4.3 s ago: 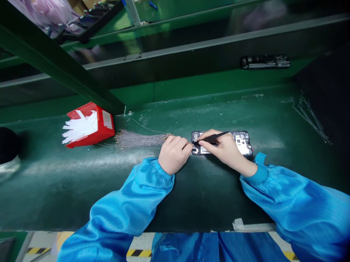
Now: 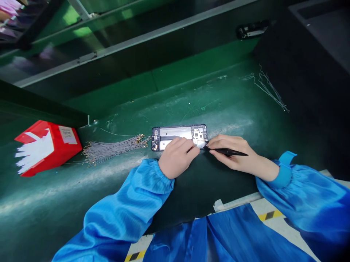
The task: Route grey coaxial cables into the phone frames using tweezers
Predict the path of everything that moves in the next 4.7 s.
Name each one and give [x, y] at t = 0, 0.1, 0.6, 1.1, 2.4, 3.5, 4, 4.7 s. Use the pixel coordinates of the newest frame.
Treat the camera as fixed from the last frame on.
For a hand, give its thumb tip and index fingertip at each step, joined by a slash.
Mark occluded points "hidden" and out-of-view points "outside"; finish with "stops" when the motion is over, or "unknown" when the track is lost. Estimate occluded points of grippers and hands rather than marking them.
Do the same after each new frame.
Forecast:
black tweezers: [226, 151] [224, 145] [209, 136] [207, 134] [202, 131] [196, 129] [196, 132] [193, 133]
black and silver phone frame: [179, 138] [179, 138] [180, 140] [181, 139] [176, 138] [174, 143] stops
left hand: [196, 150]/[194, 152] [197, 150]/[194, 152] [196, 144]/[194, 145] [194, 154]/[200, 151] [184, 151]/[194, 150] [181, 151]/[189, 154] [180, 148]/[187, 150] [180, 149]/[184, 152]
right hand: [213, 154]/[209, 152] [213, 150]/[209, 148] [205, 145]/[199, 139] [205, 143]/[199, 138] [202, 144]/[197, 134] [194, 145]/[191, 131] [192, 146]/[191, 136] [192, 145]/[189, 137]

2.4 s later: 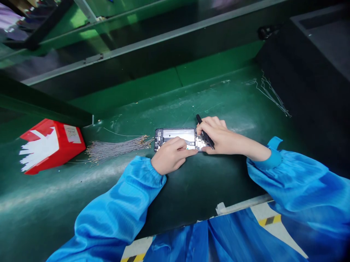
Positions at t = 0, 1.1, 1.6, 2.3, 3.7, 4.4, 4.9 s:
black tweezers: [205, 133] [200, 131] [200, 134] [196, 135] hidden hidden [227, 119]
black and silver phone frame: [182, 140] [179, 145] [178, 147] [177, 146] [201, 49] stops
black and silver phone frame: hidden hidden hidden hidden outside [292, 80] [222, 113]
left hand: [187, 153]/[197, 152] [184, 153]/[192, 156] [184, 150]/[190, 152] [184, 150]/[187, 154] [170, 144]/[175, 142] [144, 144]/[147, 145] [143, 147]/[145, 145]
right hand: [204, 146]/[200, 136] [197, 147]/[194, 134] [195, 148]/[194, 138] [195, 147]/[192, 139] outside unknown

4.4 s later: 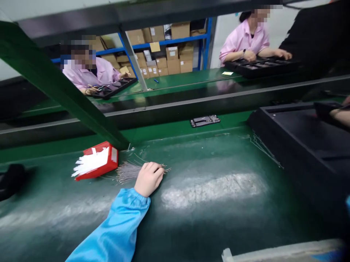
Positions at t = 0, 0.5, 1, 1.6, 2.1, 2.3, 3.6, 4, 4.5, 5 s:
black tweezers: hidden [227, 161] [195, 180] [206, 173] [208, 175] [208, 175] [205, 184] [246, 157] [234, 181] [232, 182]
black and silver phone frame: [270, 141] [224, 156] [203, 182] [212, 173] [212, 174] [212, 173] [212, 173] [211, 174] [191, 177] [191, 178]
left hand: [162, 171]/[163, 173] [161, 173]/[161, 173] [176, 177]/[178, 176] [190, 182]/[190, 184] [190, 182]/[188, 186] [191, 182]/[189, 187] [191, 183]/[189, 188] [190, 191]/[190, 193] [201, 192]/[198, 194] [206, 188]/[204, 193]

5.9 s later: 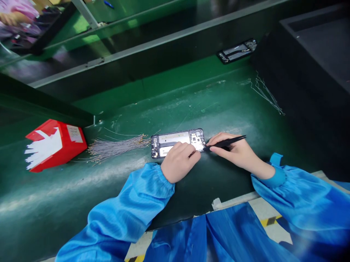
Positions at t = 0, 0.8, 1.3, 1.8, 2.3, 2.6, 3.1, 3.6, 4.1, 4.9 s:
black tweezers: [225, 143] [215, 137] [204, 138] [204, 138] [199, 136] [201, 134] [199, 135] [196, 134] [195, 136] [188, 138]
black and silver phone frame: [178, 143] [178, 148] [175, 147] [178, 146] [179, 144] [177, 144] [172, 141] [171, 145] [168, 148] [167, 145]
left hand: [197, 153]/[195, 157] [196, 150]/[195, 151] [195, 147]/[196, 148] [195, 156]/[200, 154] [188, 155]/[195, 153] [183, 153]/[193, 152] [185, 153]/[193, 153] [182, 153]/[190, 155] [181, 154]/[190, 157] [181, 150]/[186, 154]
right hand: [211, 148]/[209, 147] [207, 141]/[199, 138] [202, 147]/[192, 138] [203, 146]/[193, 137] [204, 147]/[192, 137] [202, 147]/[193, 135] [202, 147]/[191, 136] [195, 148]/[190, 134] [193, 149]/[188, 138] [191, 147]/[184, 140]

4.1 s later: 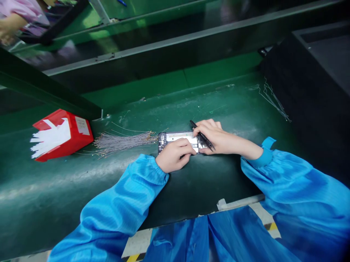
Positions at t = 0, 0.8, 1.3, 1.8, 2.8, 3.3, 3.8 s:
black tweezers: [202, 136] [196, 138] [198, 138] [202, 94] hidden hidden hidden
black and silver phone frame: [185, 143] [183, 141] [185, 144] [194, 86] [214, 32] stops
left hand: [188, 152]/[197, 156] [188, 149]/[192, 153] [189, 153]/[193, 156] [187, 150]/[190, 150] unknown
right hand: [200, 149]/[195, 137] [198, 146]/[192, 139] [197, 148]/[192, 140] [204, 105]/[202, 97] unknown

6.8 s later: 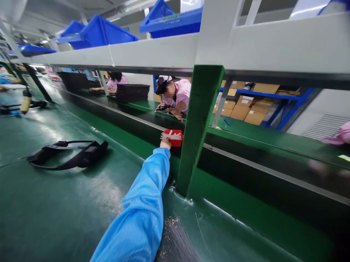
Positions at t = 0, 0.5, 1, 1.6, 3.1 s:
red bin of white strips: hidden [151, 164] [141, 191] stops

